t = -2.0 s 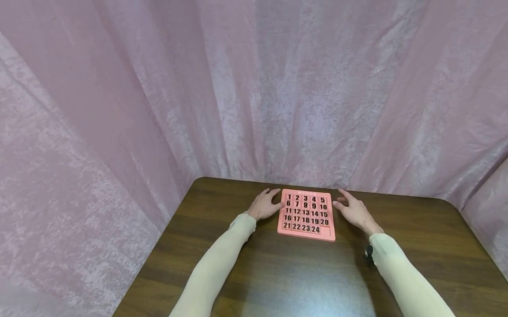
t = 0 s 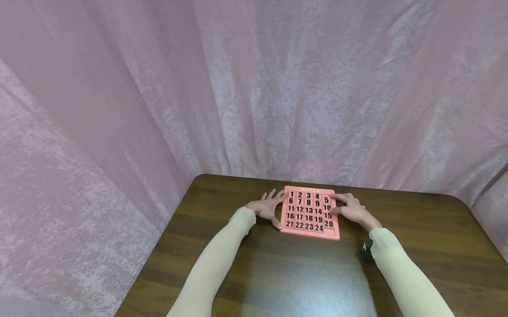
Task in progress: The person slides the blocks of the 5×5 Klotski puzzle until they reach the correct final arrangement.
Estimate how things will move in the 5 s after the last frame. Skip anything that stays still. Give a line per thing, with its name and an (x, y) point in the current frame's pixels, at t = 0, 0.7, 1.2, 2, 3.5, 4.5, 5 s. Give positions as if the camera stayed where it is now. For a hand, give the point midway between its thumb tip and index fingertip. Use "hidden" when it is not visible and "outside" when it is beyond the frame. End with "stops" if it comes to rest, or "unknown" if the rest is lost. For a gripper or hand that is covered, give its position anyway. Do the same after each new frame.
pink number tile 4: (317, 196) (317, 196) (320, 197) (327, 197) (327, 197) (326, 201) (327, 204)
pink number tile 5: (326, 200) (327, 205) (327, 205) (327, 205) (327, 205) (327, 209) (327, 212)
pink number tile 10: (327, 208) (327, 213) (327, 213) (327, 213) (327, 213) (328, 217) (328, 220)
pink number tile 15: (328, 215) (328, 221) (328, 221) (328, 221) (328, 221) (328, 225) (328, 227)
pink number tile 20: (329, 224) (328, 229) (328, 229) (328, 229) (321, 228) stops
pink number tile 22: (299, 225) (299, 225) (299, 225) (299, 225) (292, 224) stops
pink number tile 23: (310, 226) (310, 226) (310, 226) (310, 226) (302, 225) stops
pink number tile 24: (319, 228) (319, 228) (319, 228) (319, 228) (311, 226) stops
right hand: (328, 203) (333, 205) (332, 205) (333, 205) (326, 211) (323, 203) (322, 211)

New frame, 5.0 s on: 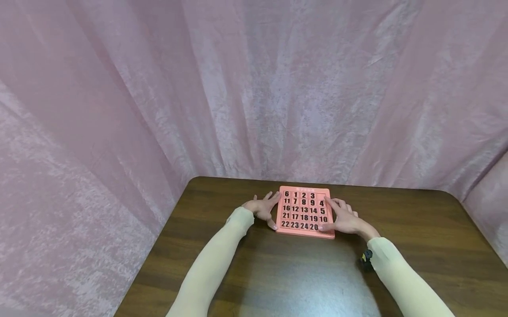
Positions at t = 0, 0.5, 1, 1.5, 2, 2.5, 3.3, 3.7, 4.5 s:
pink number tile 1: (295, 195) (298, 195) (305, 195) stops
pink number tile 2: (304, 195) (306, 196) (313, 196) stops
pink number tile 3: (313, 195) (314, 196) (321, 196) (321, 196) (321, 196) (321, 196) (321, 196) (321, 196) (321, 202)
pink number tile 6: (287, 194) (289, 194) (297, 195) stops
right hand: (317, 211) (319, 219) (323, 219) (322, 219) (322, 217) (325, 214) (322, 207) (321, 198) (320, 204)

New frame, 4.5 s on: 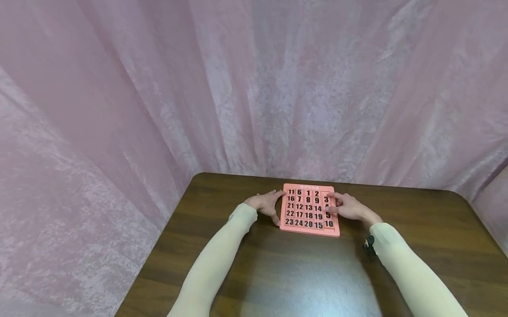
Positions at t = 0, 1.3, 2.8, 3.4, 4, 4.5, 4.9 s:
pink number tile 2: (317, 194) (317, 194) (317, 194) (317, 194) (317, 194) (327, 196) (328, 201)
pink number tile 5: (328, 216) (328, 218) (328, 218) (328, 218) (328, 218) (329, 221) (329, 226)
left hand: (281, 207) (285, 196) (287, 203) (283, 206) stops
right hand: (324, 202) (326, 217) (328, 218) (330, 212) (327, 203) (326, 197) (326, 202)

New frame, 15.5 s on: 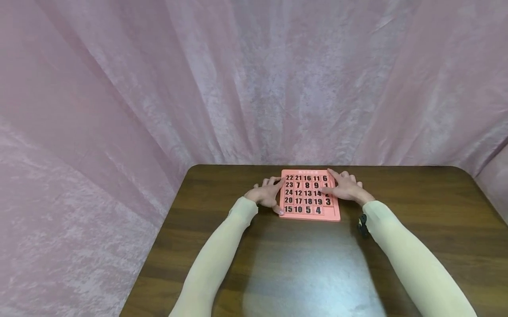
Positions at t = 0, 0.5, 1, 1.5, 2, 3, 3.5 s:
right hand: (321, 178) (323, 180) (323, 187) (326, 194) (328, 203) (328, 203) (331, 198)

